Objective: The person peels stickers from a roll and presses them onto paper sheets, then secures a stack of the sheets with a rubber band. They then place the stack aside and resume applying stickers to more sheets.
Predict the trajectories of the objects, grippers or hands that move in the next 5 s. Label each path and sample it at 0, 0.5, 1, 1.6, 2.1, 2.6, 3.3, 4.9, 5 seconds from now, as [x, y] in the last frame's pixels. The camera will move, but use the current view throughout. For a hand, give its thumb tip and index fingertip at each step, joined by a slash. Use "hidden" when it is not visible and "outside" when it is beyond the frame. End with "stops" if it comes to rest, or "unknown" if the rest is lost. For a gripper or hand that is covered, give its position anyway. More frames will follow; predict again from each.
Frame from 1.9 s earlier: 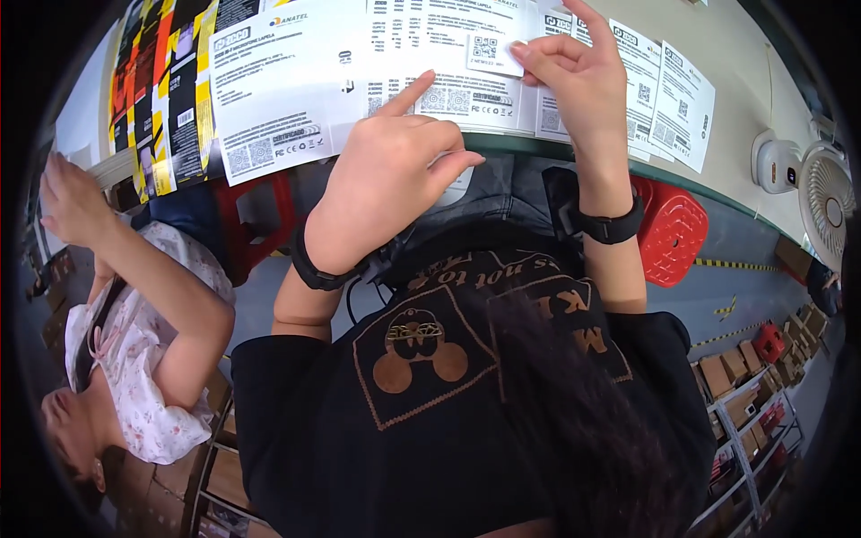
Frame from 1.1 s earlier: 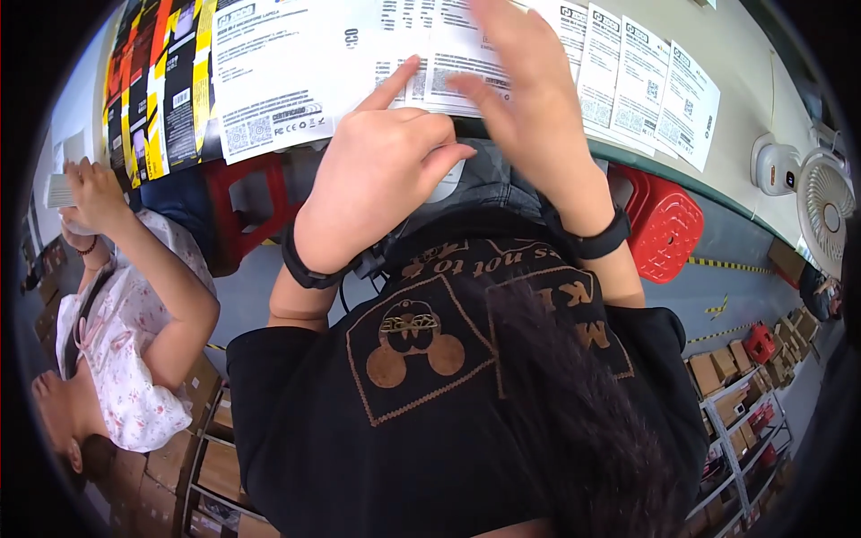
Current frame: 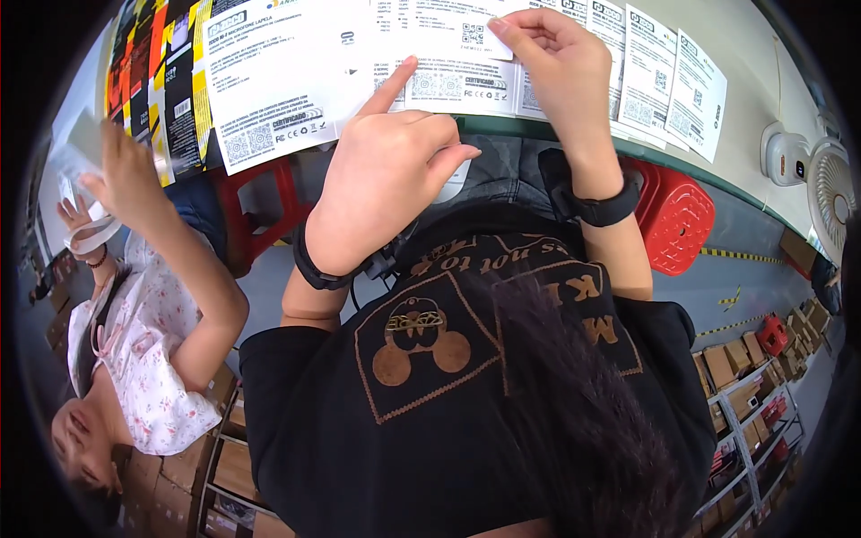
strip of QR stickers: [452, 180] [449, 192] [462, 174] [489, 187] [498, 182] [459, 194] [458, 193] hidden hidden
QR code sticker: hidden hidden hidden [487, 153] [478, 153] [475, 58] [458, 52] hidden hidden
QR code sticker: hidden hidden hidden [491, 209] [498, 209] hidden hidden [491, 72] [490, 74]
white printed sheet: [460, 54] [470, 53] [537, 92] [547, 123] [547, 123] [547, 123] hidden hidden hidden
white printed sheet: hidden [408, 39] [446, 53] [465, 76] [465, 76] [459, 65] [449, 76] hidden hidden
white printed sheet: hidden hidden hidden hidden hidden [388, 63] [388, 63] [480, 85] [480, 86]
left hand: [469, 146]/[440, 152] [473, 145]/[445, 151] [469, 150]/[450, 150] [505, 193]/[478, 158] [500, 169]/[480, 134] [463, 173]/[436, 175] [459, 180]/[434, 181] [454, 190]/[448, 200] [454, 190]/[448, 200]
right hand: [491, 28]/[501, 32] [518, 22]/outside [544, 116]/[540, 72] [563, 124]/[582, 59] [527, 142]/[564, 51] [507, 62]/[549, 11] [485, 54]/outside [512, 74]/[514, 67] [512, 74]/[515, 68]

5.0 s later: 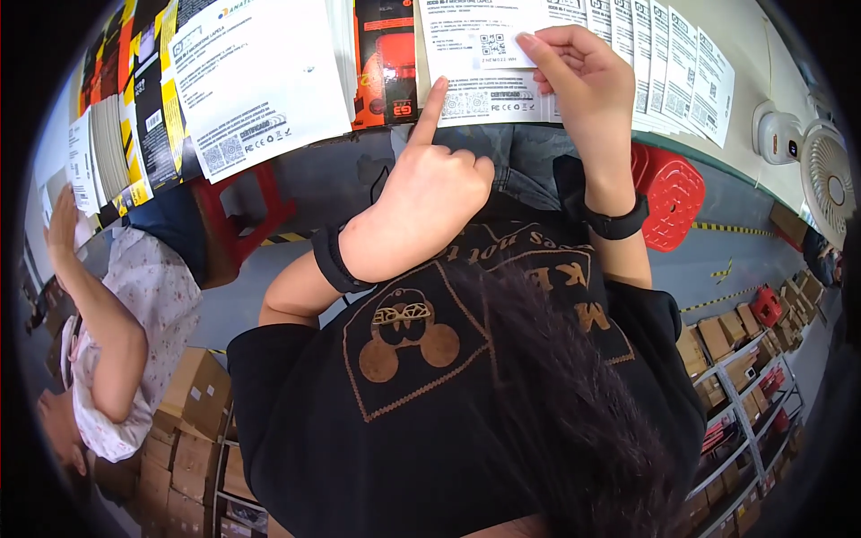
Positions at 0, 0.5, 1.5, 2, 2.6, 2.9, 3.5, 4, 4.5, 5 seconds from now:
strip of QR stickers: hidden hidden [373, 159] [518, 154] [530, 163] [505, 196] [506, 199] [499, 200] [483, 128] [471, 157]
QR code sticker: hidden hidden hidden [530, 125] [557, 45] [474, 51] [464, 51] hidden hidden hidden
QR code sticker: hidden hidden hidden hidden hidden hidden hidden hidden [467, 123] [543, 20]
white printed sheet: [487, 61] [490, 59] [486, 51] [576, 34] [576, 34] [576, 34] hidden hidden hidden hidden
stack of white printed sheets: [258, 81] [258, 81] [304, 63] [271, 72] stops
white printed sheet: hidden hidden hidden [462, 40] [462, 40] [470, 67] [464, 68] [568, 72] [559, 14] [559, 14]
white printed sheet: hidden hidden hidden [390, 55] [390, 55] [390, 55] [390, 55] [448, 65] [478, 74] [439, 62]
left hand: [459, 175]/[452, 187] [463, 169]/[456, 182] [359, 150]/[329, 160] [511, 180]/[483, 160] [489, 167]/[465, 157] [480, 194]/[463, 199] [477, 198]/[463, 198] [466, 195]/[450, 195] [485, 109]/[458, 76] [454, 152]/[438, 153]
right hand: [522, 48]/[524, 42] [499, 53]/[540, 51] [507, 37]/outside [566, 103]/[553, 56] [591, 50]/[590, 42] [502, 42]/[503, 38] [491, 66]/[508, 21] [533, 75]/[538, 43] [512, 134]/[508, 107] [575, 50]/[569, 35]

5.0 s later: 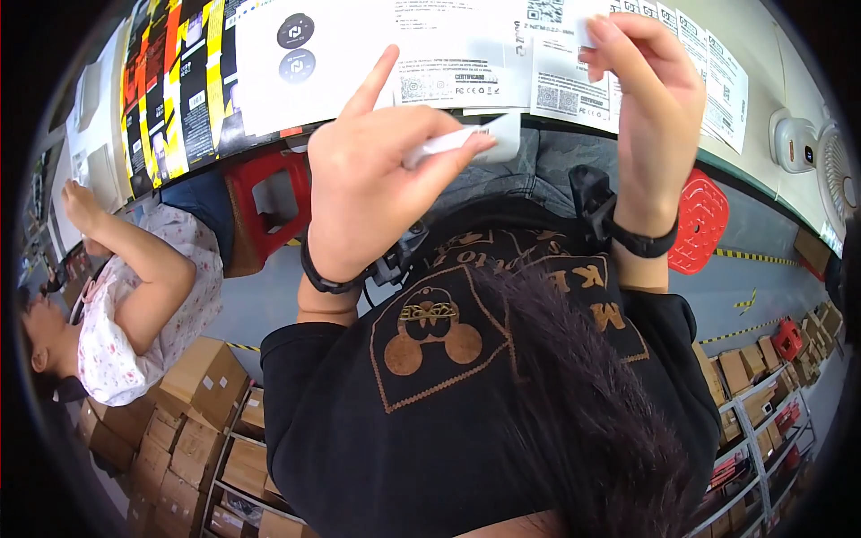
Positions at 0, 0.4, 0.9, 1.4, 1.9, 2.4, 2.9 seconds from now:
strip of QR stickers: [484, 139] [471, 164] [481, 170] [469, 163] [457, 155] [418, 148] [409, 165]
QR code sticker: [550, 13] [455, 35] [465, 37] [462, 38] hidden hidden hidden
white printed sheet: [455, 51] [444, 51] [454, 56] [477, 42] [500, 28] [513, 74] hidden
white sheet with black discs: hidden hidden hidden hidden [406, 39] [409, 65] hidden
left hand: [468, 134]/[453, 133] [465, 164]/[441, 170] [477, 172]/[448, 178] unknown
right hand: [581, 40]/[576, 28] [492, 35]/[488, 35] [495, 40]/[496, 42] [492, 46]/[511, 29] [468, 106]/[448, 44] [428, 51]/[335, 43] [626, 66]/[588, 42]

